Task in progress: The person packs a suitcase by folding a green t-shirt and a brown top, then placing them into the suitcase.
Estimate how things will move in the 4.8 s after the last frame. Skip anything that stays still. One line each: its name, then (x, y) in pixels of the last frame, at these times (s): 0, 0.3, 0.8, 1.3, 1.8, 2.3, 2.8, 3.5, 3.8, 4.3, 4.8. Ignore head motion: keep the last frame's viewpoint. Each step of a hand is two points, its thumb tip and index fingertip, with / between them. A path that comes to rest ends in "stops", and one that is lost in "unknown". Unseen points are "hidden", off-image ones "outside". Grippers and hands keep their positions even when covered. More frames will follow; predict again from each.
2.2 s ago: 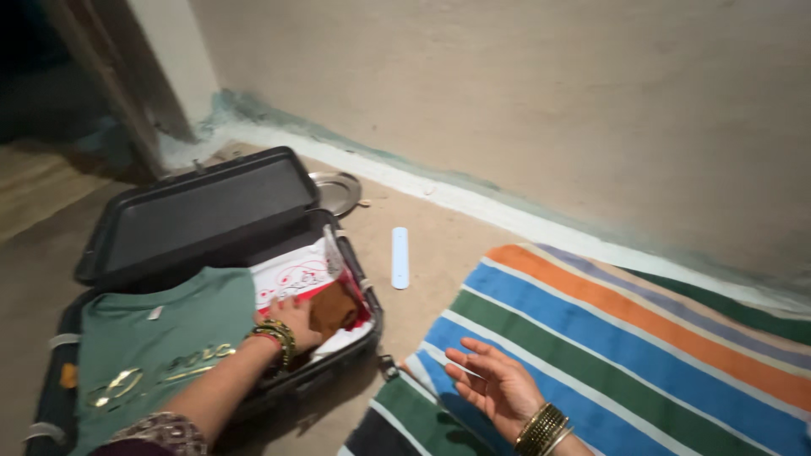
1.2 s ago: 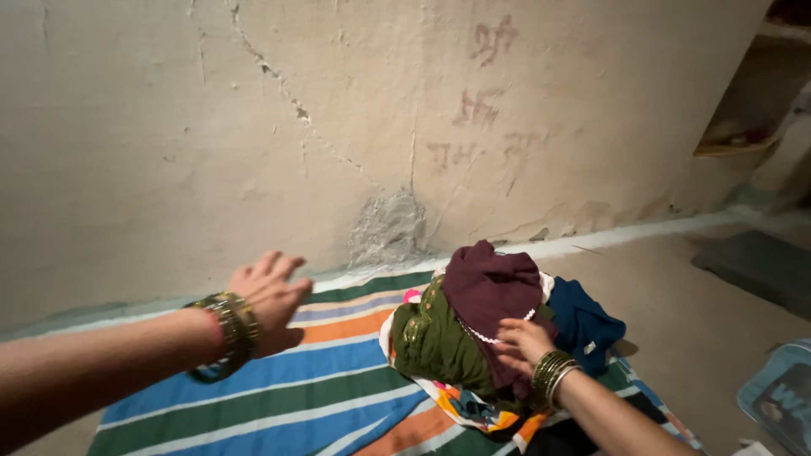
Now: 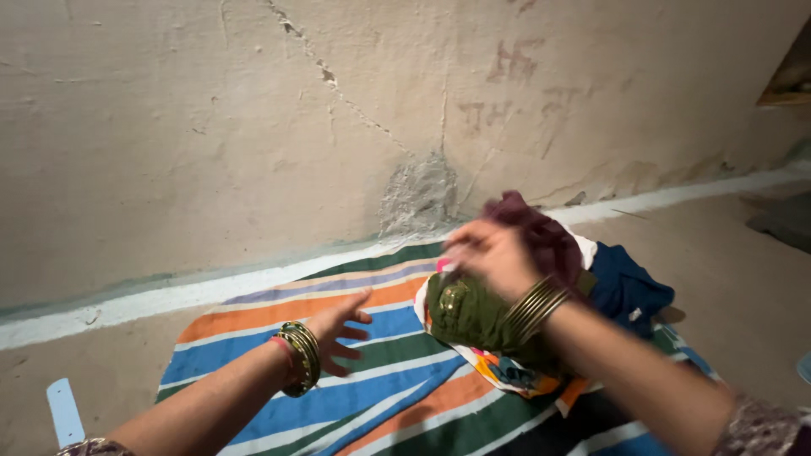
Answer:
maroon-brown top with white trim: (539, 247) (496, 365) (403, 446) outside outside outside outside (388, 451) (394, 445) (378, 429) (389, 357)
left hand: (367, 301)/(366, 325) (374, 363)/(381, 370) (306, 399)/(307, 399) outside/(321, 421) (308, 407)/(313, 405) (284, 409)/(282, 394) outside (330, 409)/(326, 399) (328, 444)/(324, 409) (311, 372)/(312, 361) (299, 245)/(301, 235)
right hand: (455, 261)/(454, 255) (356, 404)/(349, 393) outside/(425, 427) (433, 455)/(418, 416) (437, 417)/(439, 408) (457, 411)/(457, 399) (437, 452)/(438, 438) outside/(430, 447) outside/(423, 440) (464, 426)/(452, 394) (492, 291)/(481, 277)

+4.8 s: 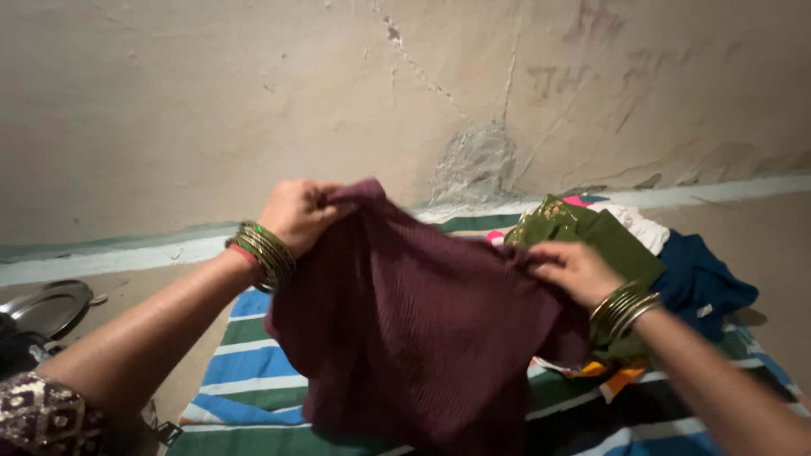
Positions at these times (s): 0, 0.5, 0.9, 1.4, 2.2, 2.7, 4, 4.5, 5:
maroon-brown top with white trim: (424, 323) (439, 216) (430, 252) (477, 294) (381, 370) (390, 371) (383, 375) stops
left hand: (351, 201)/(352, 192) (328, 134)/(322, 130) (323, 133)/(332, 135) (403, 305)/(420, 303) (282, 413)/(261, 414) (283, 419)/(267, 415) outside outside outside/(275, 452)
right hand: (538, 263)/(528, 249) (582, 157)/(581, 147) (577, 159)/(576, 165) (489, 126)/(483, 120) (382, 337)/(378, 319) (490, 422)/(496, 397) outside/(509, 449) outside/(498, 448) outside/(503, 453)

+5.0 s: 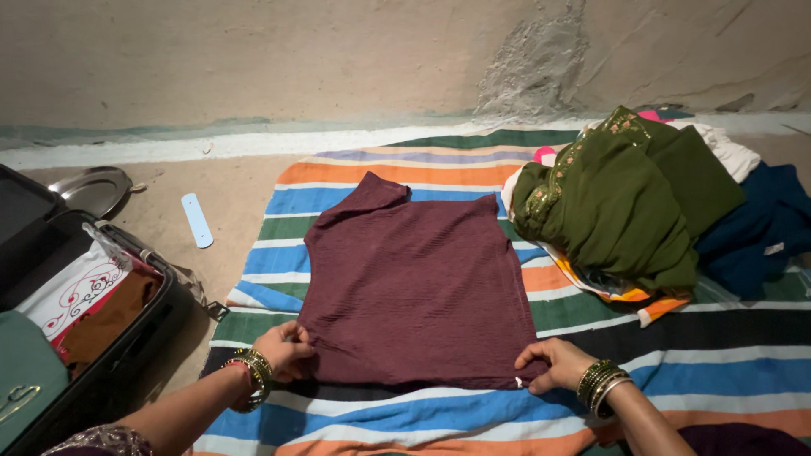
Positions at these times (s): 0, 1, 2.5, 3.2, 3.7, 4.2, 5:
maroon-brown top with white trim: (412, 289) (413, 282) (409, 259) (414, 256) (428, 272) (428, 281) (425, 283)
left hand: (315, 352)/(304, 342) (318, 346)/(315, 314) (313, 255)/(320, 253) (325, 301)/(303, 289) (329, 333)/(322, 337) (355, 326)/(363, 303) (369, 294)/(383, 246)
right hand: (534, 394)/(520, 371) (526, 361)/(518, 352) (520, 289)/(517, 280) (501, 305)/(531, 294) (544, 309)/(555, 289) (478, 341)/(482, 301) (484, 330)/(490, 302)

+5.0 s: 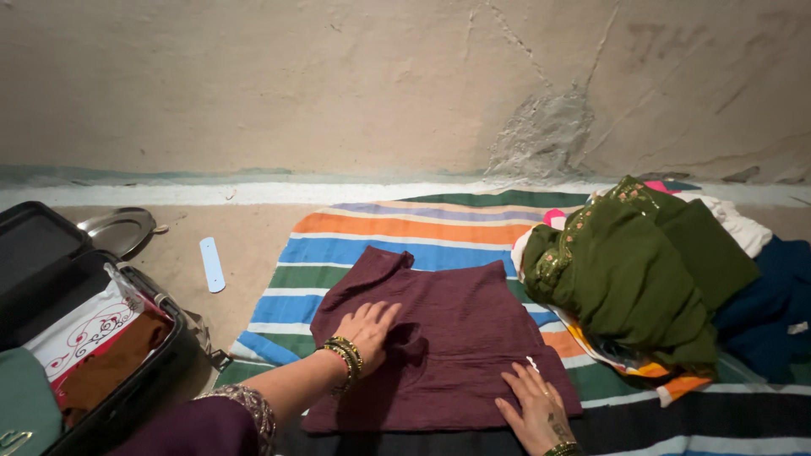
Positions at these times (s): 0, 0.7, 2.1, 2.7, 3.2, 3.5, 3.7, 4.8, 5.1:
maroon-brown top with white trim: (437, 346) (435, 338) (438, 334) (437, 337) (437, 337) (435, 340) (437, 341) (425, 313) (421, 318)
left hand: (380, 354)/(397, 305) (360, 329)/(356, 327) (345, 378)/(344, 363) (374, 416)/(384, 356) (372, 401)/(371, 340) (328, 351)/(321, 348) (351, 365)/(341, 362) (357, 310)/(344, 285) (358, 305)/(339, 283)
right hand: (497, 399)/(503, 368) (429, 352)/(429, 338) (441, 391)/(429, 377) (496, 383)/(517, 346) (453, 393)/(471, 347) (459, 373)/(476, 339) (428, 377)/(442, 341) (483, 311)/(465, 262) (479, 310)/(458, 257)

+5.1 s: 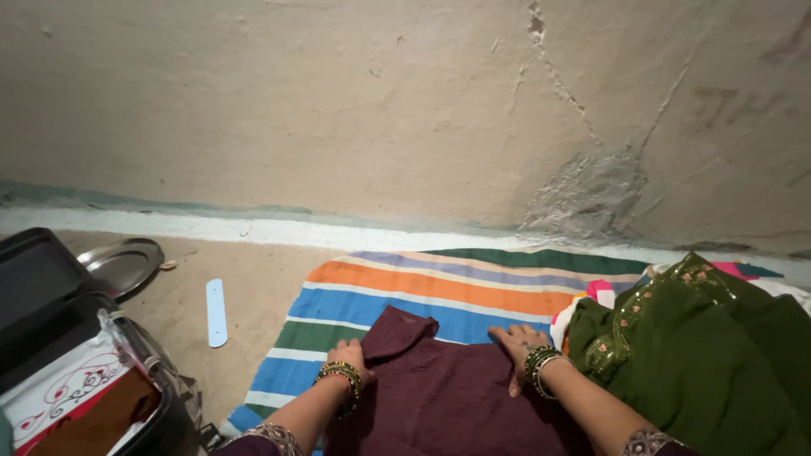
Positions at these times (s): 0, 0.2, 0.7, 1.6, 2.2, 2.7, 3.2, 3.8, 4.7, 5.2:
maroon-brown top with white trim: (444, 399) (443, 405) (452, 440) outside outside outside stops
left hand: (374, 378)/(353, 348) (363, 360)/(358, 353) (344, 400)/(342, 397) (385, 440)/(379, 405) outside/(373, 436) (356, 418)/(355, 397) outside/(375, 436) outside/(352, 438) (361, 424)/(357, 419) outside/(357, 437)
right hand: (515, 400)/(490, 331) (511, 399)/(502, 349) (567, 409)/(562, 399) (501, 444)/(496, 402) (532, 440)/(537, 425) (558, 431)/(548, 404) outside/(525, 436) outside/(548, 439) (449, 430)/(453, 413) (439, 446)/(448, 428)

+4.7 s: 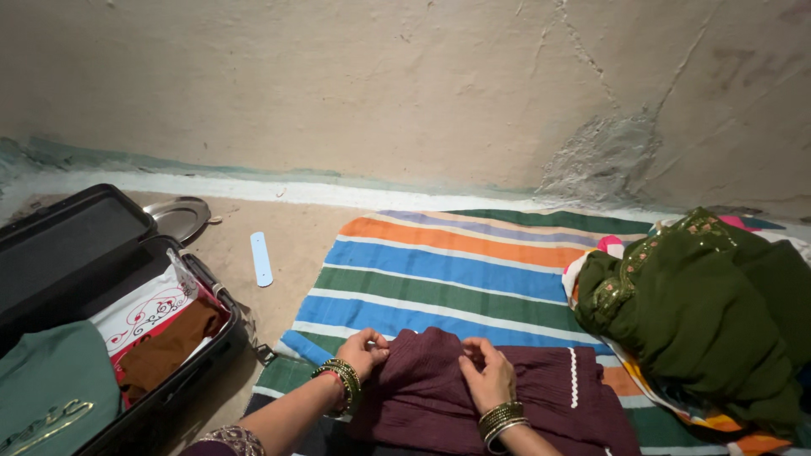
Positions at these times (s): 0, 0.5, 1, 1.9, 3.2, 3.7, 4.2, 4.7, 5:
maroon-brown top with white trim: (479, 395) (482, 397) (482, 398) (483, 398) (480, 400) (479, 398) (445, 388) (439, 394) (423, 387)
left hand: (386, 353)/(382, 348) (387, 377)/(383, 362) (376, 353)/(369, 350) (382, 370)/(372, 347) (403, 424)/(401, 354) (402, 423)/(401, 353) (427, 325)/(430, 343) (427, 383)/(426, 352) (389, 371)/(395, 338)
right hand: (462, 359)/(467, 345) (453, 371)/(461, 358) (453, 374)/(460, 359) (439, 371)/(456, 339) (570, 384)/(596, 365) (567, 391)/(596, 386) (481, 354)/(480, 335) (497, 377)/(496, 369) (495, 382)/(494, 376)

